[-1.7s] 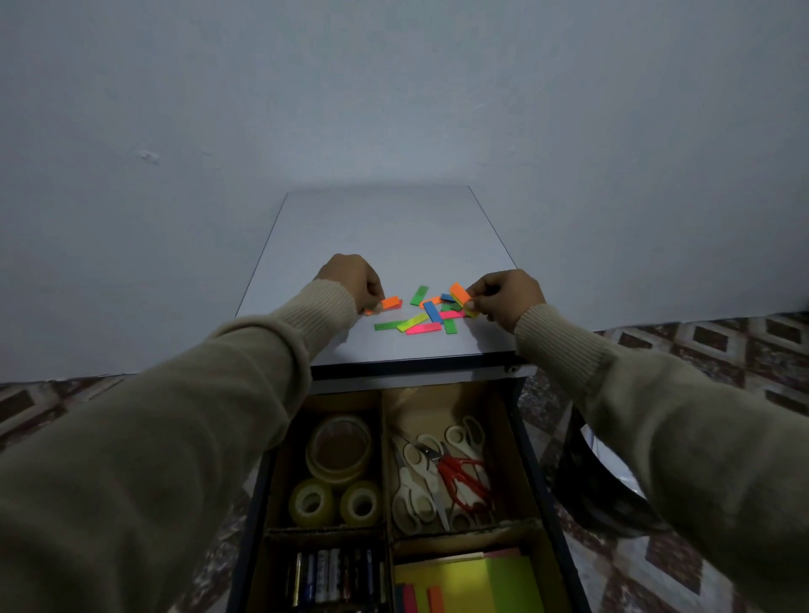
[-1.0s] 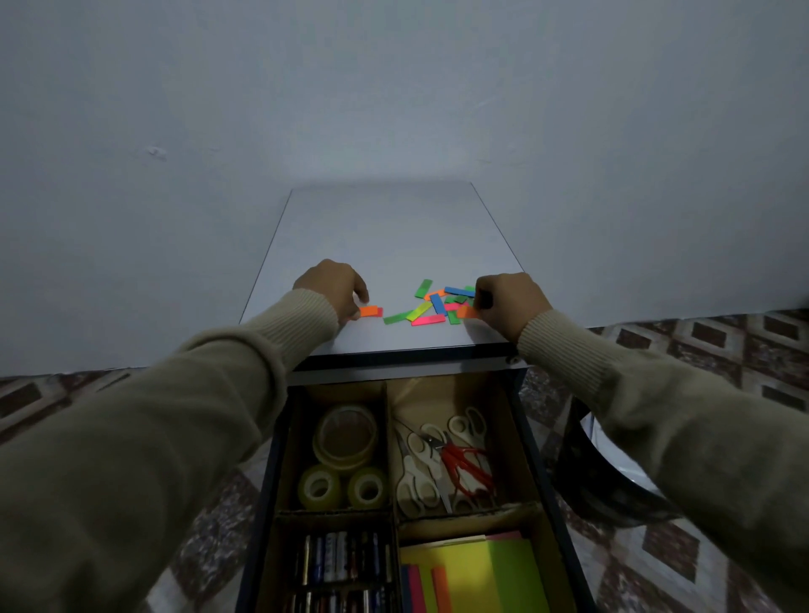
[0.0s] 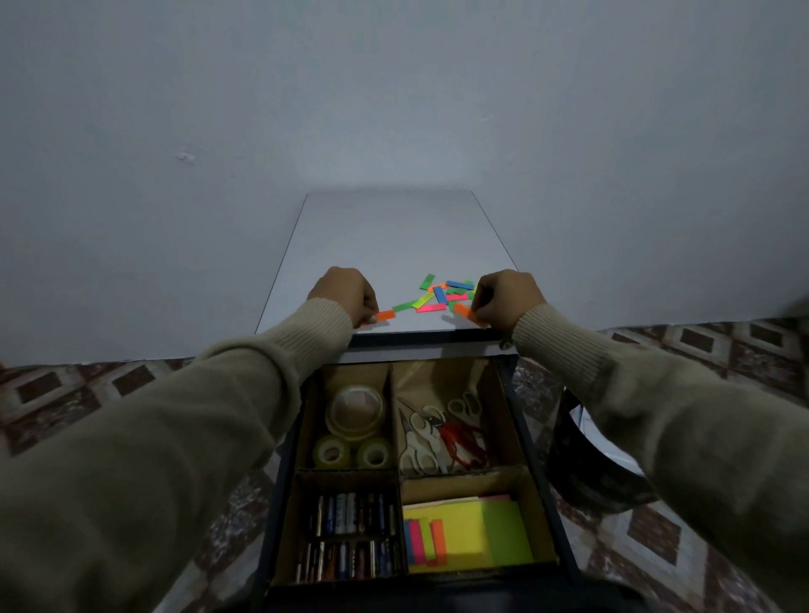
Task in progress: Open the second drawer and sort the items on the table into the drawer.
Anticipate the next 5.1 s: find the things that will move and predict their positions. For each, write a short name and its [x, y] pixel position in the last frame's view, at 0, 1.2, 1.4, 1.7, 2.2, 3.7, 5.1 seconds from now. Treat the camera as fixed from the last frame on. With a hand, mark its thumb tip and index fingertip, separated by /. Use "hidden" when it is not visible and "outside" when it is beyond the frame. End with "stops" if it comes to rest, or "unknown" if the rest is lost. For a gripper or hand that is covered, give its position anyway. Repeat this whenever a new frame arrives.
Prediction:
orange sticky tab: [384, 316] [381, 452] [383, 460] [389, 465] [393, 476] [470, 519] [462, 536]
orange sticky tab: [463, 311] [449, 529] [459, 526] [461, 524] [452, 528] [451, 536] [451, 536]
left hand: [375, 313]/[371, 305] [366, 465]/[364, 461] [369, 472]/[369, 468] [376, 480]/[377, 470] [383, 490]/[382, 479] [400, 481]/[397, 471] [421, 402]/[422, 399]
right hand: [473, 304]/[476, 300] [469, 521]/[461, 512] [467, 513]/[475, 510] [477, 520]/[476, 517] [467, 530]/[466, 515] [473, 514]/[478, 509] [497, 405]/[495, 406]

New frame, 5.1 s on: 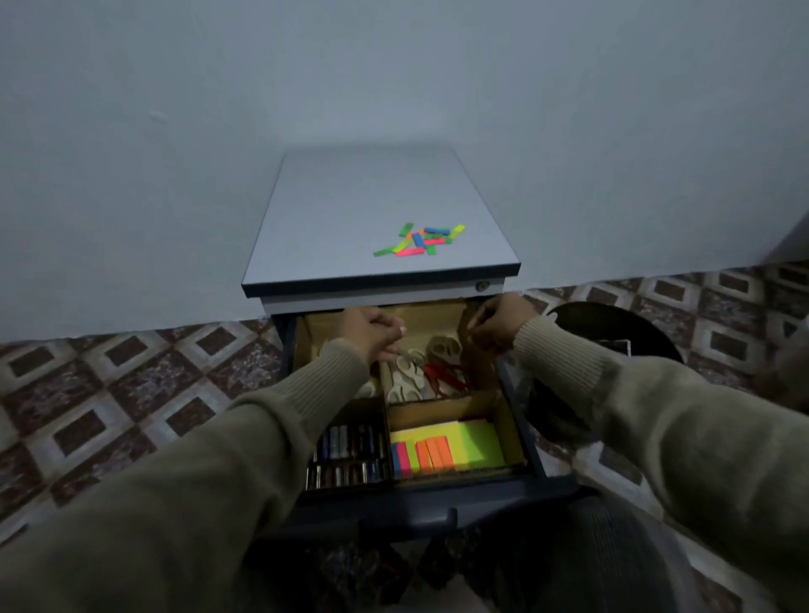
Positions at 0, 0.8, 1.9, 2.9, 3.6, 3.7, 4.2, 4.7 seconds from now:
green and yellow sticky tabs: [392, 249] [392, 249] [376, 215] [371, 220] [369, 205] [365, 210] [370, 247] [366, 250]
blue and pink sticky tabs: [436, 231] [436, 231] [431, 217] [411, 205] [407, 212] [408, 230] [401, 249] [397, 244]
left hand: [401, 327]/[402, 324] [384, 245]/[383, 235] [369, 228]/[366, 225] [368, 224]/[369, 226] [367, 207]/[368, 208] [362, 208]/[363, 209] [361, 238]/[367, 239] [355, 242]/[363, 239]
right hand: [470, 329]/[469, 330] [456, 224]/[451, 225] [432, 224]/[434, 223] [410, 216]/[414, 218] [413, 226]/[412, 223] [418, 232]/[414, 228] [416, 241]/[411, 243] [416, 239]/[410, 244]

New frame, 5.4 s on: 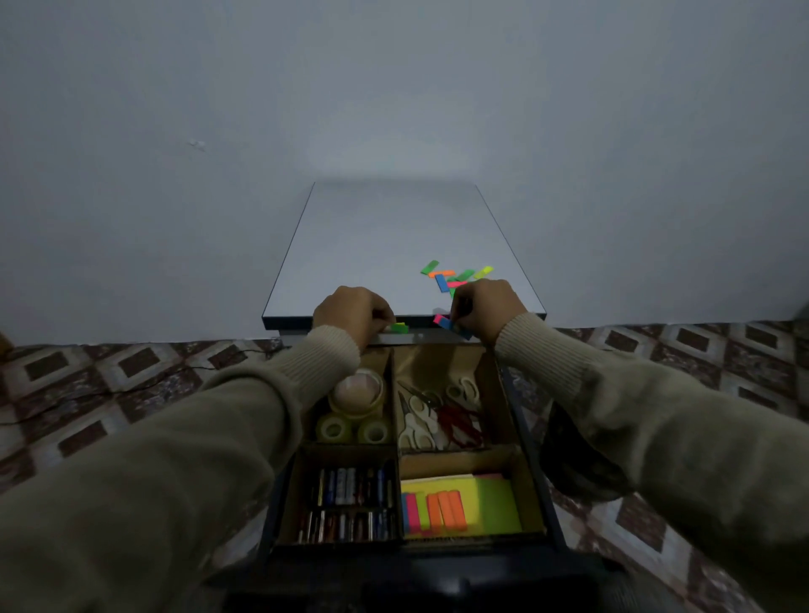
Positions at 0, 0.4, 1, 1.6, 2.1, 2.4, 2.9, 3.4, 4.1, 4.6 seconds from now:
green and yellow sticky tabs: [397, 327] [402, 395] [405, 450] [414, 460] [430, 464] [444, 448] [457, 446] [463, 442] [478, 513] [478, 517]
blue and pink sticky tabs: [444, 322] [466, 406] [477, 511] [471, 515] [466, 521] stops
left hand: [386, 317]/[390, 315] [386, 378]/[391, 371] [389, 425]/[391, 415] [398, 436]/[400, 428] [414, 446]/[417, 443] [435, 439]/[434, 434] [446, 432]/[444, 431] [450, 428]/[445, 427] [387, 470]/[393, 454] [389, 472]/[396, 456]
right hand: [458, 322]/[457, 318] [478, 402]/[476, 396] [474, 505]/[484, 487] [473, 505]/[480, 481] [475, 495]/[475, 489] [447, 453]/[449, 449] [455, 442]/[462, 436] [460, 437]/[468, 435] [479, 492]/[486, 480] [480, 505]/[480, 492]

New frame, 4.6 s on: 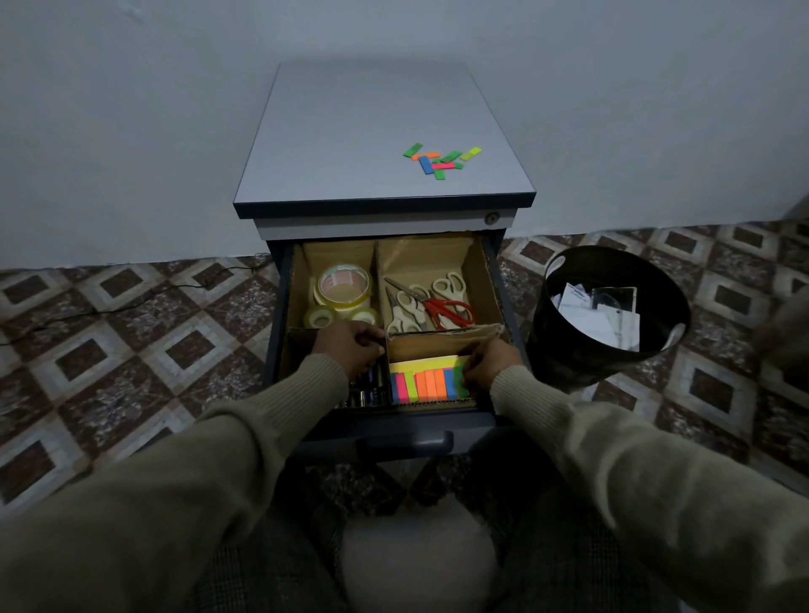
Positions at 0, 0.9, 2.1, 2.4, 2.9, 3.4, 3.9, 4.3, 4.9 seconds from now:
green sticky tab: [412, 150] [412, 150] [403, 156] [393, 158] [403, 156] [393, 153] [392, 156] [389, 154] [389, 167]
yellow and green sticky tabs: [470, 153] [470, 153] [474, 160] [464, 153] [450, 154] [451, 158] [457, 154] [469, 147] [480, 154]
left hand: [377, 347]/[383, 334] [392, 239]/[397, 234] [388, 153]/[389, 151] [388, 163]/[384, 155] [394, 156]/[401, 151] [384, 152]/[391, 146] [383, 154]/[388, 149] [378, 150]/[385, 145] [380, 165]/[382, 161]
right hand: [464, 376]/[465, 366] [498, 228]/[497, 227] [486, 157]/[480, 154] [479, 148]/[471, 145] [461, 155]/[451, 150] [463, 154]/[449, 148] [468, 151]/[465, 147] [482, 146]/[475, 143] [489, 153]/[485, 151]

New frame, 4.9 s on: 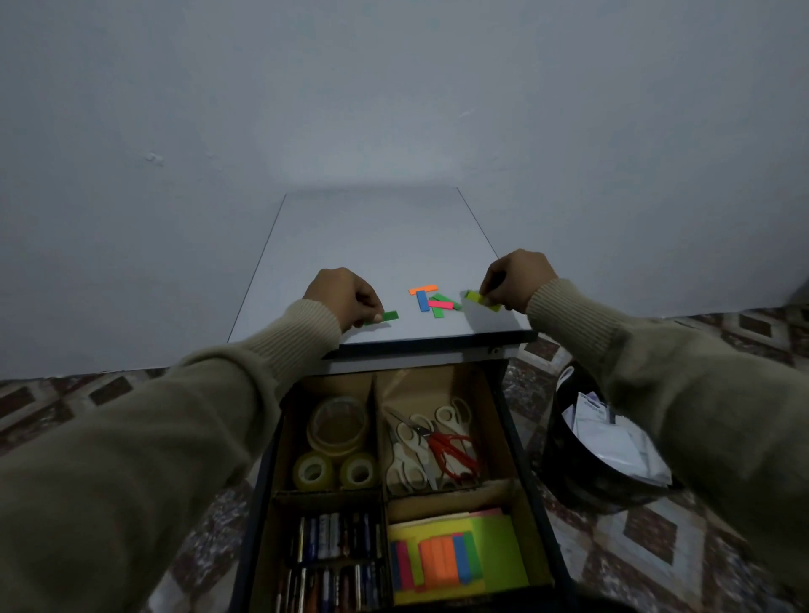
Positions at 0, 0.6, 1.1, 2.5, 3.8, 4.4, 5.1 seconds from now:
green sticky tab: [387, 316] [394, 447] [385, 518] [396, 531] [458, 530] [490, 527] [491, 557]
yellow and green sticky tabs: [480, 300] [471, 425] [475, 533] [487, 555] stops
left hand: [377, 314]/[379, 308] [383, 434]/[384, 422] [372, 502]/[373, 496] [384, 512]/[389, 506] [451, 515]/[448, 510] [452, 501]/[447, 490] [386, 504]/[385, 489]
right hand: [489, 296]/[485, 293] [475, 411]/[475, 410] [482, 521]/[485, 516] [513, 524]/[510, 517] [482, 518]/[485, 517] [494, 515]/[500, 513] [512, 518]/[499, 507]

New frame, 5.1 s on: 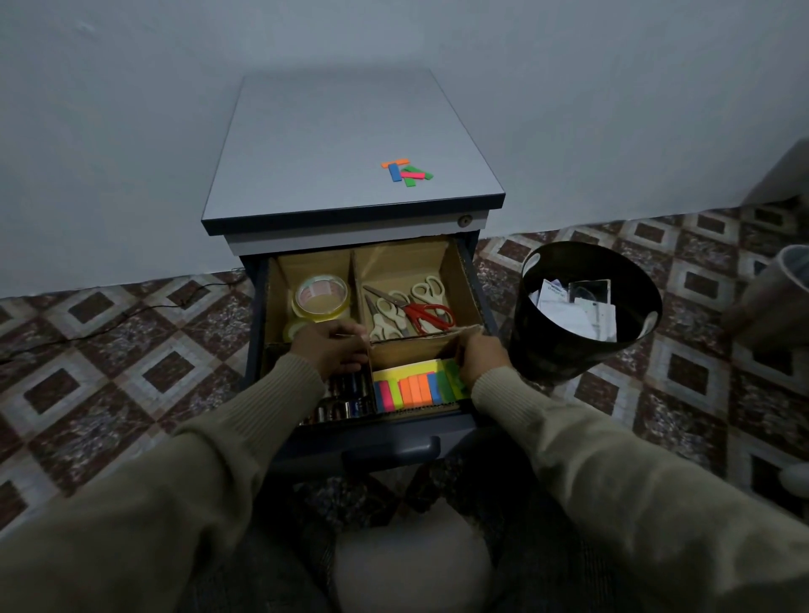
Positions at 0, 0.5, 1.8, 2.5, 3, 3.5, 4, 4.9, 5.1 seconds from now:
blue sticky tab: [394, 172] [394, 172] [394, 172] [394, 172] [408, 175] [396, 199] [383, 166] [383, 245] [378, 274]
pink sticky tab: [412, 176] [412, 176] [412, 176] [412, 176] [412, 176] [427, 182] [426, 190] [451, 271] [456, 326]
left hand: [367, 338]/[366, 330] [372, 336]/[371, 330] [386, 165]/[394, 158] [386, 170]/[391, 163] [404, 168]/[410, 159] [399, 196]/[398, 182] [376, 163]/[376, 164] [377, 245]/[378, 241] [373, 272]/[375, 267]
right hand: [474, 352]/[465, 349] [474, 357]/[467, 353] [420, 170]/[417, 168] [424, 175]/[426, 172] [431, 176]/[429, 173] [435, 174]/[434, 175] [422, 194]/[427, 183] [459, 272]/[458, 269] [463, 325]/[461, 320]

